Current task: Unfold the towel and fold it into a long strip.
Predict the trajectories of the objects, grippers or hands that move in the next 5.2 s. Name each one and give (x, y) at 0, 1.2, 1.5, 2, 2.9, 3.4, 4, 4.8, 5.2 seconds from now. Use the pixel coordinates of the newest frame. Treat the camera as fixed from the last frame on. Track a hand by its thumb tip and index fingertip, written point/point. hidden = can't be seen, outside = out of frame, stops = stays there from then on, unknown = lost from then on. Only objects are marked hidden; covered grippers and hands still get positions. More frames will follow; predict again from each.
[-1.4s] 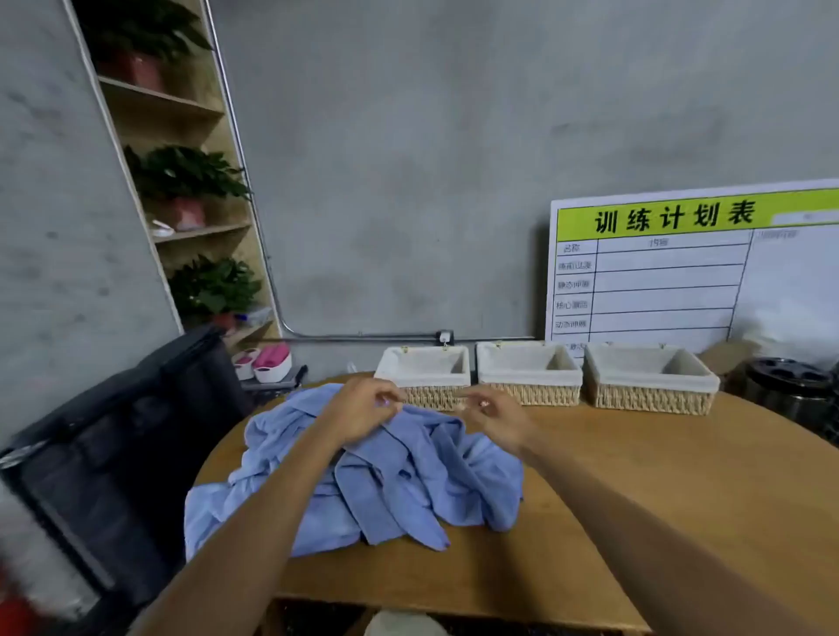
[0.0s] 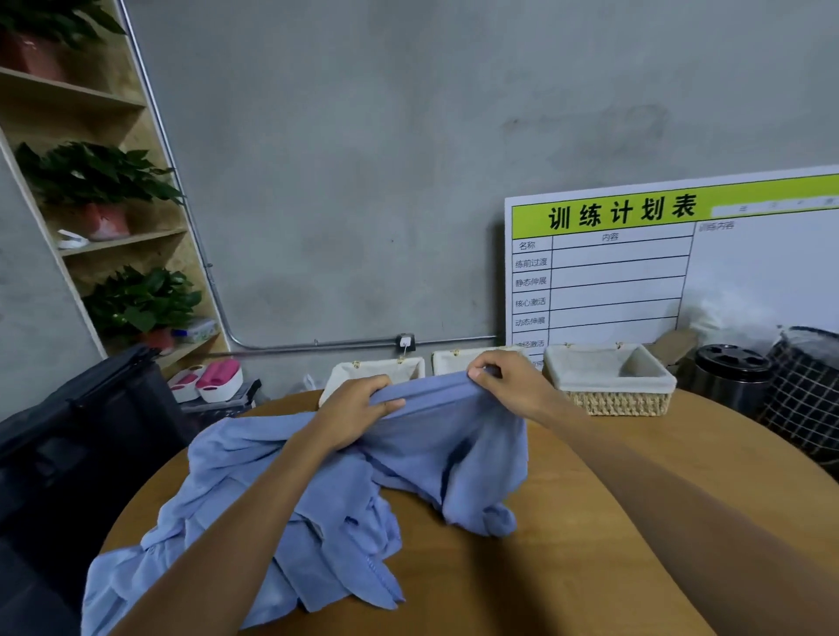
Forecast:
blue towel: (439, 439) (487, 373) (481, 364) (561, 432) (585, 547) (570, 545) (570, 528) (588, 526) (585, 528)
left hand: (402, 398)/(376, 407) (438, 318)/(442, 321) (442, 305)/(440, 310) (472, 312)/(454, 317) (493, 451)/(477, 453) (445, 462)/(443, 460) (448, 433)/(435, 437) (452, 431)/(413, 439) (449, 431)/(428, 440)
right hand: (475, 374)/(471, 383) (551, 307)/(566, 321) (577, 290)/(602, 311) (653, 302)/(697, 332) (608, 447)/(617, 446) (584, 460)/(589, 453) (605, 455)/(610, 449) (619, 468)/(619, 456) (619, 458)/(623, 451)

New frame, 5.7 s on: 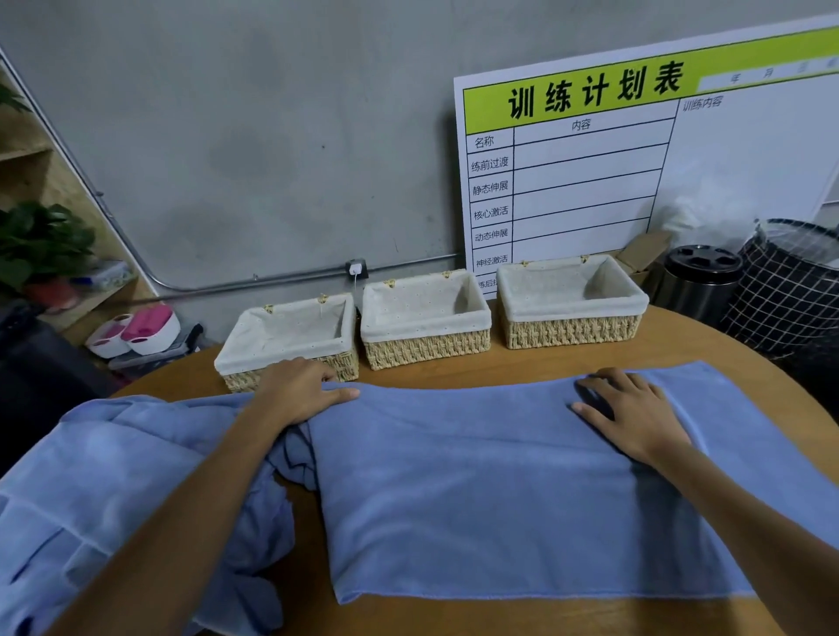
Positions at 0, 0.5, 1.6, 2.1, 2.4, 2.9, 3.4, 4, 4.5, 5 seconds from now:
blue towel: (537, 483) (546, 483) (553, 492) (531, 493) (530, 493) (524, 495) (515, 499) (514, 494) (514, 493) (535, 488)
left hand: (358, 388)/(323, 396) (373, 436)/(371, 427) (340, 434)/(347, 427) (322, 455)/(313, 428) (296, 454)/(289, 426) (311, 489)/(298, 438) (317, 515)/(297, 451) (357, 466)/(344, 435) (349, 455)/(338, 421) (400, 468)/(384, 435)
right hand: (578, 401)/(583, 384) (586, 396)/(588, 396) (530, 457)/(523, 433) (532, 457)/(523, 432) (532, 456)/(524, 432) (533, 460)/(526, 432) (534, 461)/(526, 432) (533, 460)/(526, 433) (534, 464)/(523, 433) (642, 439)/(620, 405)

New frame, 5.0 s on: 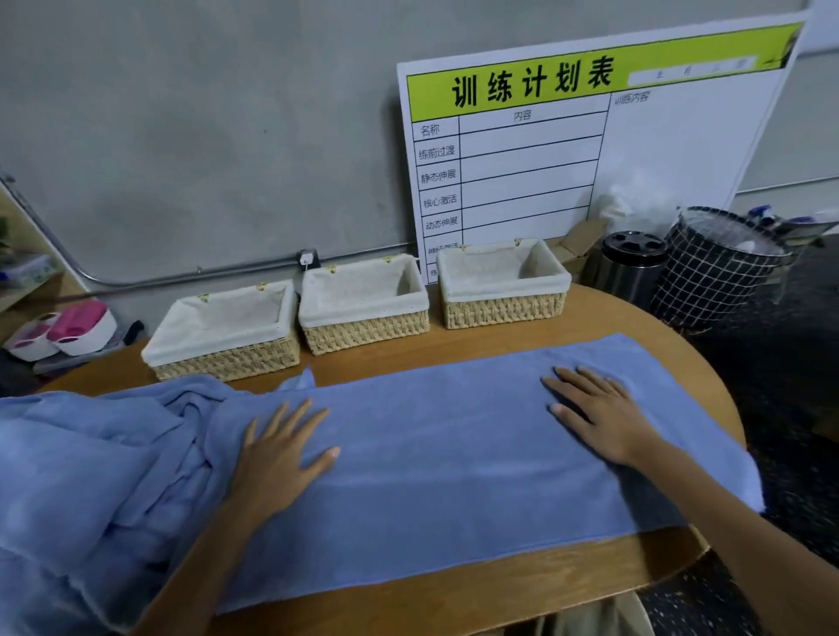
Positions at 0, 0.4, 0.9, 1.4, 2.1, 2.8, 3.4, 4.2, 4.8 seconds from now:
blue towel: (465, 456) (477, 454) (462, 449) (455, 451) (449, 451) (451, 453) (440, 473) (435, 450) (441, 475)
left hand: (336, 447)/(323, 418) (384, 452)/(373, 409) (369, 444)/(349, 399) (355, 430)/(343, 402) (271, 381)/(275, 387) (296, 388)/(299, 397) (276, 428)/(274, 438) (297, 493)/(295, 484) (290, 534)/(279, 529)
right hand: (556, 403)/(543, 376) (561, 400)/(546, 373) (548, 400)/(536, 370) (536, 384)/(529, 365) (527, 346)/(526, 347) (511, 360)/(504, 357) (541, 367)/(544, 376) (554, 420)/(554, 419) (574, 460)/(580, 454)

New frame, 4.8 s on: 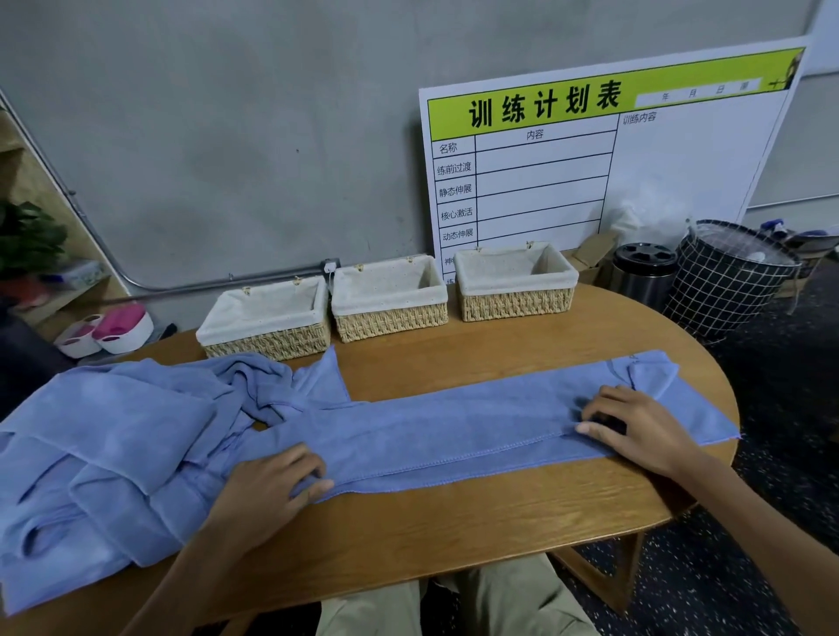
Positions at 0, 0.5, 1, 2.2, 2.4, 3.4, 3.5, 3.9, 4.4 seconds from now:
blue towel: (459, 435) (477, 431) (480, 429) (452, 434) (461, 422) (468, 435) (458, 436) (453, 438) (466, 437)
left hand: (328, 478)/(317, 479) (409, 454)/(408, 444) (426, 438)/(411, 443) (659, 360)/(673, 356) (669, 357)/(674, 359) (603, 418)/(594, 414) (598, 433)/(589, 425) (581, 432)/(569, 433) (581, 432)/(581, 436)
right hand: (578, 424)/(584, 422) (587, 410)/(591, 410) (611, 410)/(610, 404) (714, 400)/(704, 402) (724, 407)/(715, 405) (662, 388)/(661, 385) (648, 394)/(643, 388) (649, 396)/(640, 386) (624, 393)/(614, 387)

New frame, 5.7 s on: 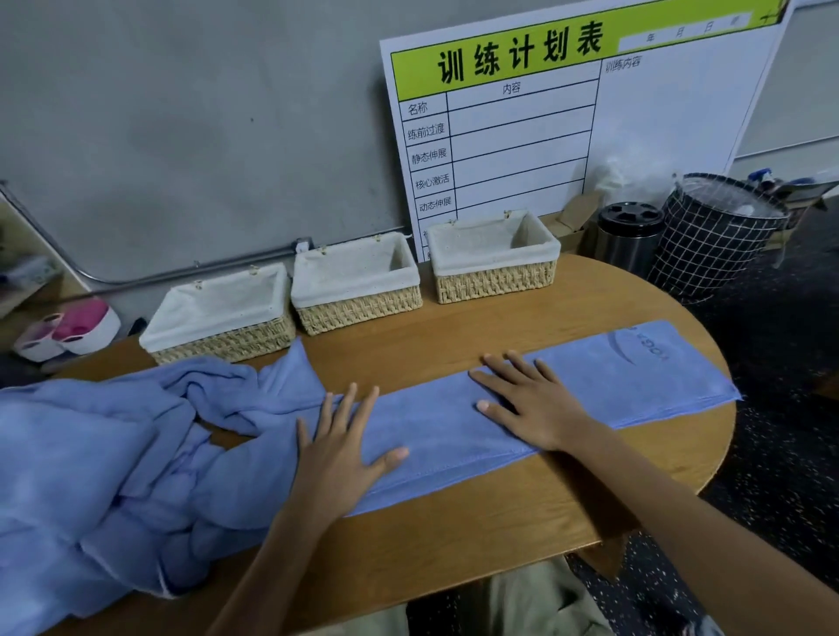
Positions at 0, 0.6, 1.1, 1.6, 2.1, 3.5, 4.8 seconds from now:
blue towel: (452, 430) (450, 429) (467, 422) (468, 416) (459, 419) stops
left hand: (403, 448)/(375, 389) (395, 478)/(375, 406) (259, 425)/(275, 417) (231, 456)/(254, 446) (243, 456)/(250, 457) (231, 457)/(255, 436) (237, 457)/(247, 440)
right hand: (484, 402)/(472, 368) (483, 401)/(477, 364) (471, 398)/(463, 359) (268, 513)/(269, 480) (260, 531)/(261, 501) (263, 523)/(264, 521) (265, 525)/(267, 523)

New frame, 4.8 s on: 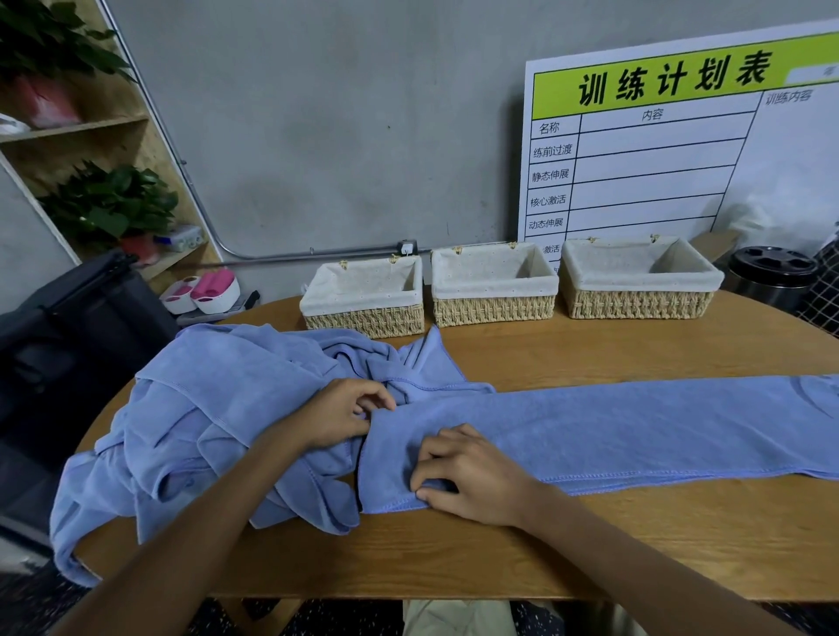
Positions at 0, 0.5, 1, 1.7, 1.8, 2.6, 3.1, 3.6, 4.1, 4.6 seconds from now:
left hand: (381, 423)/(391, 410) (389, 426)/(400, 418) (375, 411)/(386, 409) (383, 406)/(386, 404) (382, 407)/(387, 403) (369, 420)/(383, 404) (393, 401)/(399, 398) (443, 431)/(444, 410) (483, 464)/(470, 406) (493, 457)/(479, 407)
right hand: (416, 489)/(414, 488) (392, 506)/(383, 485) (391, 511)/(383, 494) (381, 504)/(369, 488) (380, 505)/(368, 490) (380, 508)/(367, 489) (380, 514)/(366, 496) (456, 431)/(456, 423) (496, 438)/(491, 392) (533, 436)/(527, 392)

